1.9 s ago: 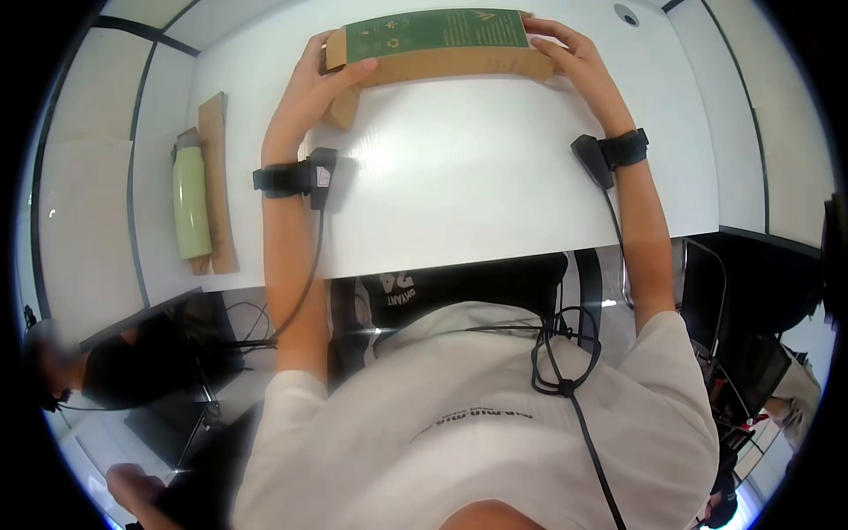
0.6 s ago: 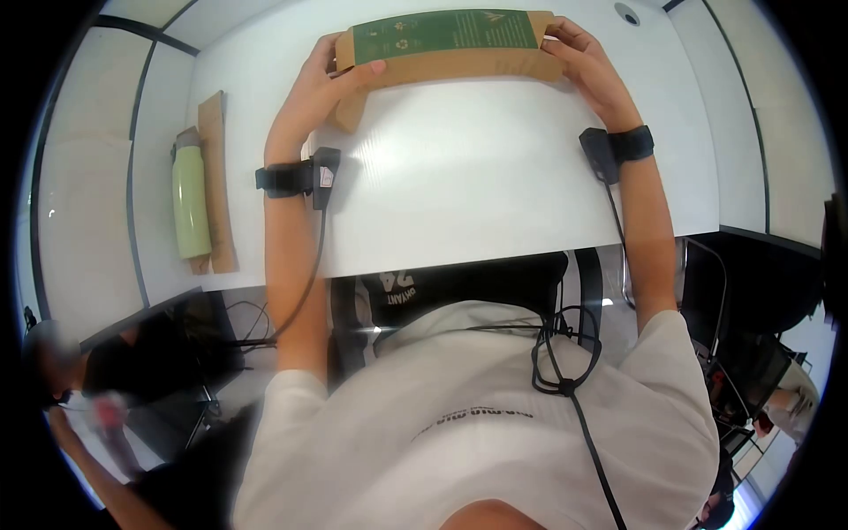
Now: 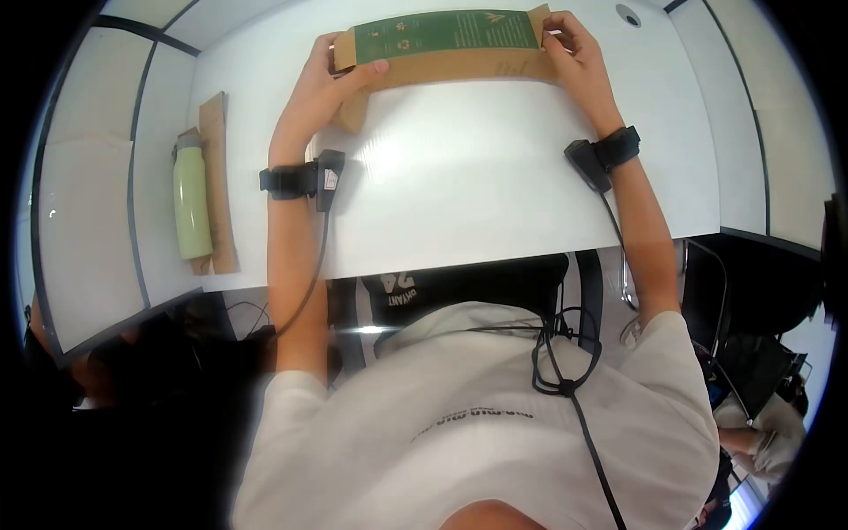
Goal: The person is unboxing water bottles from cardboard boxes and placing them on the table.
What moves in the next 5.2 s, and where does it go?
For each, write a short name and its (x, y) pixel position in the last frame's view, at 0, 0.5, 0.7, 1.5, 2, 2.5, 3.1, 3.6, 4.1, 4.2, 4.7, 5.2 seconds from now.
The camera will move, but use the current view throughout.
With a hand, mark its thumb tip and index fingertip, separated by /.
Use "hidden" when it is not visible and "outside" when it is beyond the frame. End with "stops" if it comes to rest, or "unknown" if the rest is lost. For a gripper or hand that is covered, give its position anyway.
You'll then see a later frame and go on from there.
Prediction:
green and brown cardboard box: (447, 46) (443, 48) (442, 48) (444, 49) (445, 53) (448, 55) (461, 53) (458, 54) (453, 53) (449, 57) (444, 61) (439, 69)
light green water bottle: hidden hidden hidden hidden hidden hidden hidden hidden (350, 23) (337, 23) (338, 24) (327, 26)
left hand: (387, 65)/(349, 36) (383, 64)/(342, 38) (382, 61)/(345, 33) (356, 44)/(356, 44) (348, 78)/(352, 54) (361, 82)/(358, 67) (386, 69)/(380, 49) (370, 32)/(376, 30) (328, 26)/(353, 26) (311, 26)/(342, 27) (306, 30)/(332, 23) (288, 35)/(313, 18)
right hand: (538, 39)/(536, 26) (547, 36)/(540, 36) (545, 37)/(538, 36) (546, 37)/(540, 35) (548, 40)/(537, 33) (551, 36)/(540, 33) (546, 28)/outside (500, 88)/(515, 38) (500, 86)/(517, 42) (500, 88)/(515, 47) (498, 90)/(513, 49) (498, 99)/(508, 61)

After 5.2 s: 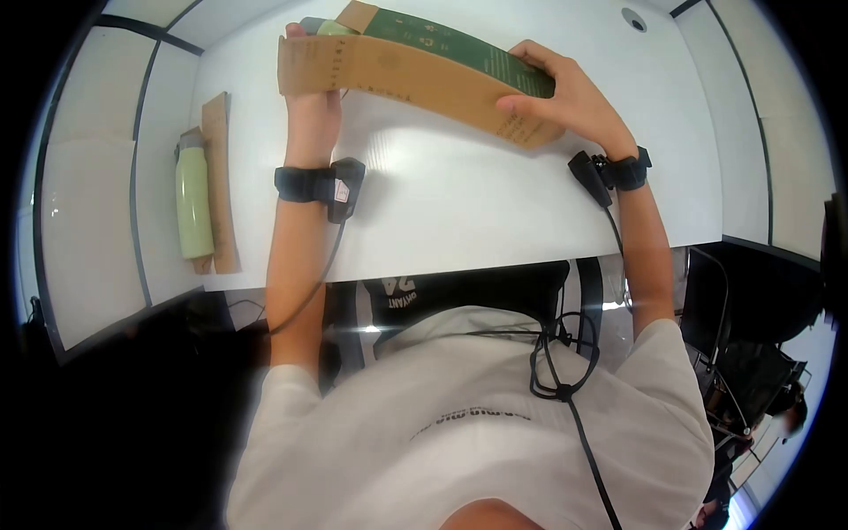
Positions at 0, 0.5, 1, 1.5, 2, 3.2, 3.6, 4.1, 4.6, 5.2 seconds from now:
green and brown cardboard box: (440, 73) (450, 82) (442, 81) (440, 81) (442, 83) (458, 86) (454, 87) (452, 93) (478, 97) (473, 83)
light green water bottle: (327, 28) hidden hidden hidden (288, 31) (311, 28) (299, 31) (286, 37) (255, 82) (406, 84)
left hand: (288, 37)/(314, 19) (355, 39)/(382, 26) (333, 42)/(357, 29) (308, 39)/(339, 23) (294, 39)/(331, 19) (339, 38)/(367, 27) (322, 35)/(352, 20) (285, 34)/(316, 22) (199, 82)/(228, 58) (373, 26)/(393, 38)
right hand: (498, 105)/(510, 66) (512, 103)/(499, 78) (511, 121)/(490, 80) (506, 116)/(491, 80) (510, 120)/(492, 76) (514, 121)/(490, 72) (513, 125)/(490, 79) (516, 130)/(491, 84) (508, 111)/(509, 70) (482, 94)/(472, 61)

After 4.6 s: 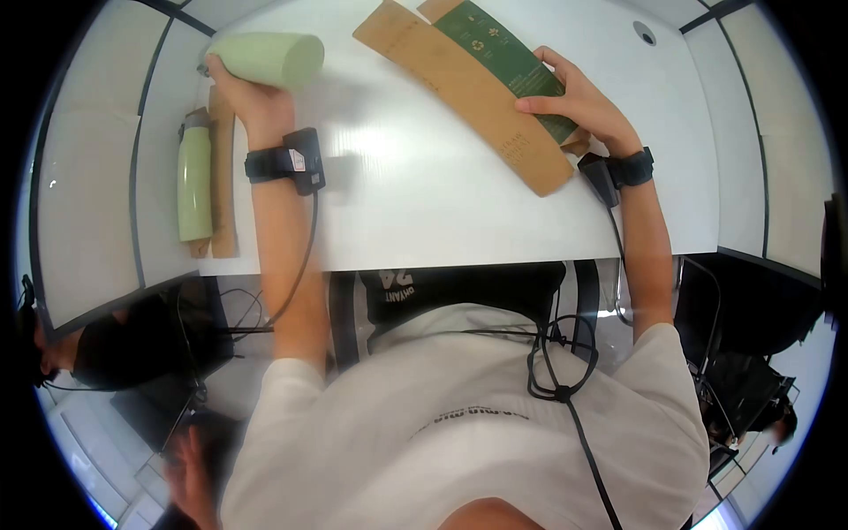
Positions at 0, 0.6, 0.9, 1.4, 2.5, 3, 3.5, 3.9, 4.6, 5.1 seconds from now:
green and brown cardboard box: (488, 90) (487, 75) (494, 83) (508, 94) (491, 77) (485, 72) (470, 87) (443, 88) (341, 152) (331, 174)
light green water bottle: (265, 60) (417, 72) (442, 81) (462, 88) (466, 68) (455, 65) (439, 73) (400, 79) (302, 147) (285, 150)
left hand: (209, 56)/(240, 34) (392, 11)/(408, 26) (439, 22)/(417, 29) (463, 35)/(422, 24) (480, 68)/(433, 40) (474, 63)/(421, 35) (455, 75)/(405, 36) (427, 76)/(369, 39) (311, 151)/(267, 123) (246, 177)/(227, 162)
right hand: (517, 105)/(519, 67) (494, 87)/(484, 54) (487, 87)/(473, 60) (468, 111)/(471, 61) (483, 88)/(489, 50) (504, 72)/(491, 49) (507, 70)/(501, 37) (512, 70)/(495, 44) stops

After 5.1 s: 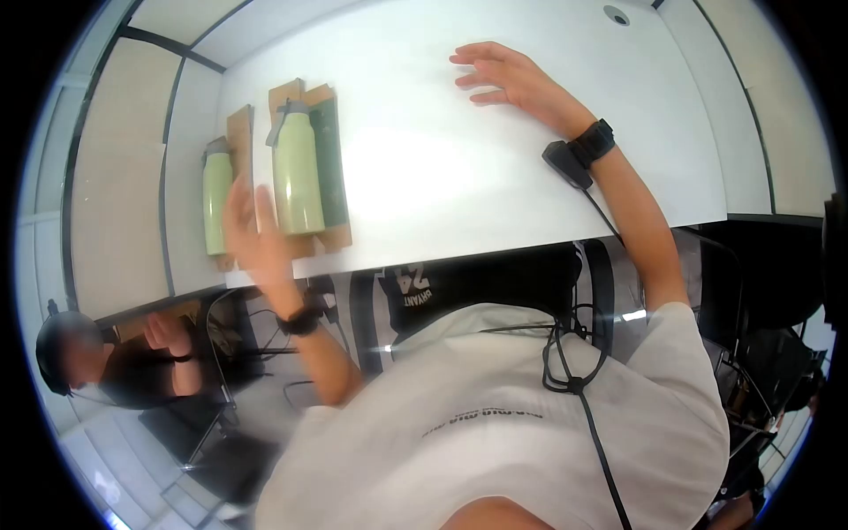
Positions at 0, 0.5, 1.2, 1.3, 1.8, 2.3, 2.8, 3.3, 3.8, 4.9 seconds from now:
green and brown cardboard box: (326, 170) (326, 170) (326, 170) (326, 170) (326, 170) (326, 170) (326, 170) (326, 170) (331, 129) (238, 153)
light green water bottle: (297, 170) (297, 170) (297, 170) (297, 170) (297, 170) (297, 170) (297, 170) (297, 170) (289, 158) (214, 180)
brown cardboard box with printed text: (148, 322) hidden hidden hidden hidden (135, 362) (418, 88) (470, 47) (474, 54) (476, 57)
left hand: (260, 188)/(244, 178) (146, 332)/(138, 336) (140, 290)/(126, 293) (141, 290)/(128, 294) (138, 313)/(125, 322) (113, 372)/(102, 384) (397, 66)/(340, 44) (421, 91)/(388, 73) (348, 151)/(361, 109) (249, 168)/(260, 133)
right hand: (479, 63)/(460, 51) (475, 64)/(456, 51) (478, 62)/(458, 52) (478, 61)/(459, 52) (479, 62)/(459, 50) (479, 65)/(459, 52) (498, 110)/(428, 99) (478, 78)/(464, 42) (476, 75)/(465, 42) (477, 76)/(474, 42)

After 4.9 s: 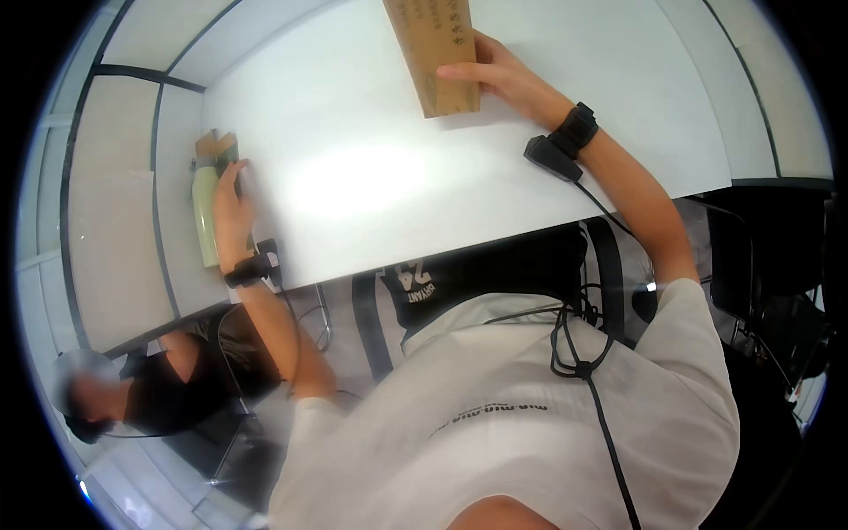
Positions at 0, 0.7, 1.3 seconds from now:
light green water bottle: (207, 212) (229, 201) hidden
left hand: (238, 194)/(242, 159) (373, 73)/(377, 54) (307, 123)/(272, 97)

